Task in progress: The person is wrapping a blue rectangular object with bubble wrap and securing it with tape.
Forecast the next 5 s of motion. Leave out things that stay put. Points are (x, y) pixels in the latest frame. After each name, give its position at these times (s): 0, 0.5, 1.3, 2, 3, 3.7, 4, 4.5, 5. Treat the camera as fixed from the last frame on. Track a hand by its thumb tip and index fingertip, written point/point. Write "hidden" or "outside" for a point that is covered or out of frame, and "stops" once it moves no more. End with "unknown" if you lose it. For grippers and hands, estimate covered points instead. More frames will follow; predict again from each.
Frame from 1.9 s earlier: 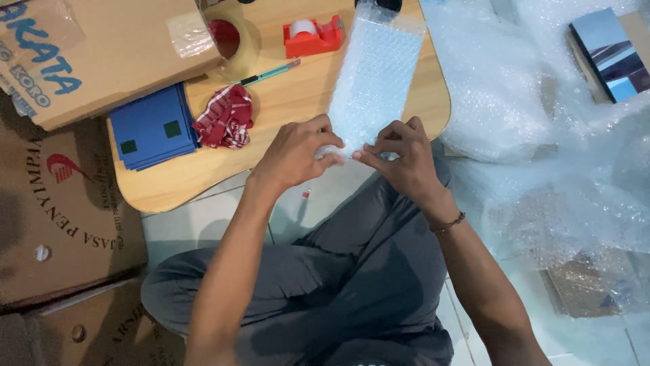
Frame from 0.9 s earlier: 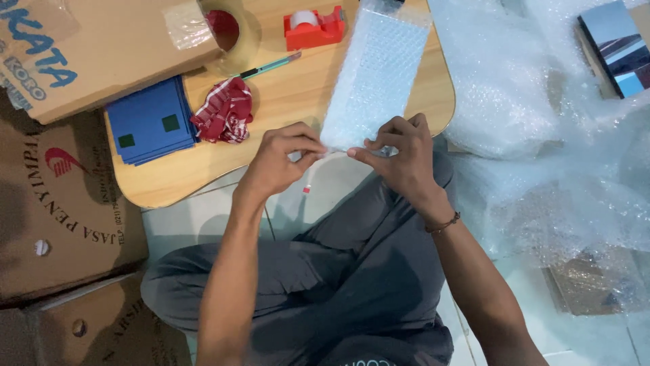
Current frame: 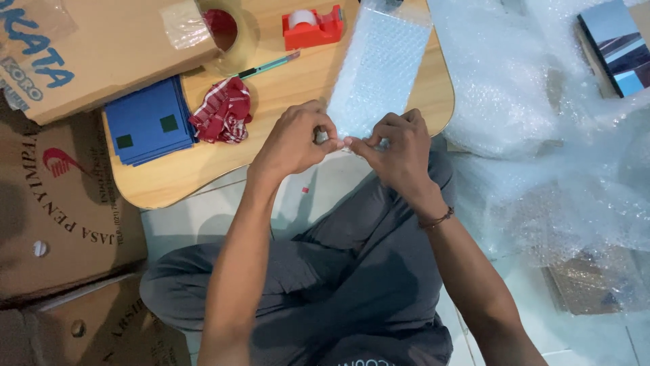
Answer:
bubble-wrapped blue rectangular object: (378, 76) (374, 77) (369, 107) (376, 116) (362, 134) (356, 144) stops
left hand: (333, 144)/(333, 144) (335, 147)/(324, 127) (338, 139)/(320, 108) (378, 64)/(365, 50) (352, 70)/(353, 52) (351, 73)/(353, 71) (367, 92)/(350, 71) (362, 92)/(353, 68) (348, 90)/(347, 80)
right hand: (344, 137)/(372, 151) (421, 124)/(420, 135) (403, 61)/(436, 18) (420, 63)/(433, 44) (394, 67)/(393, 52) (383, 84)/(383, 66) (380, 90)/(382, 70) (369, 95)/(364, 76) (362, 89)/(360, 70)

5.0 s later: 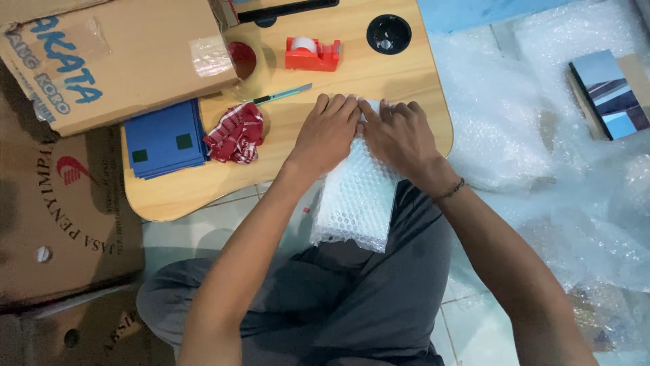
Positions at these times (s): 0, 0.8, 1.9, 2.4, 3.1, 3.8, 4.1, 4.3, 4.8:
red tape dispenser: (312, 55) (344, 30) (412, 84) (408, 84) (405, 85) (405, 85) (411, 83) (412, 84) (413, 90)
left hand: (356, 121)/(354, 112) (340, 50)/(327, 22) (401, 102)/(409, 71) (397, 99)/(405, 74) (396, 99)/(401, 73) (398, 101)/(400, 74) (406, 104)/(404, 74) (404, 105)/(404, 75) (404, 110)/(406, 79)
right hand: (368, 121)/(366, 103) (364, 122)/(367, 101) (452, 63)/(457, 67) (425, 96)/(430, 90) (433, 99)/(439, 103) (444, 89)/(458, 110) (446, 90)/(459, 109) (448, 90)/(464, 107) (449, 94)/(453, 104)

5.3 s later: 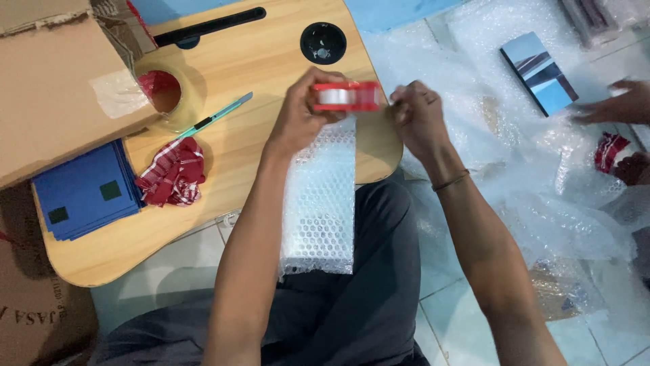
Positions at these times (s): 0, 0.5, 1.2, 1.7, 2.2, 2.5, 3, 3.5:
red tape dispenser: (346, 97) (341, 85) (302, 32) (251, 99) (254, 106) stops
piece of clear tape: (394, 100) (430, 93) (369, 123) (369, 124) (373, 119) (373, 118) (375, 118) (364, 124)
left hand: (352, 117)/(343, 81) (351, 108)/(336, 71) (300, 50)/(293, 30) (268, 121)/(232, 104) (307, 349)/(294, 322) (334, 292)/(331, 268) (348, 208)/(349, 196) (368, 134)/(358, 126)
right hand: (402, 86)/(411, 105) (382, 130)/(426, 88) (334, 152)/(370, 120) (333, 147)/(365, 119) (334, 144)/(368, 116) (333, 143)/(369, 114) (335, 142)/(372, 113) (341, 151)/(368, 117)

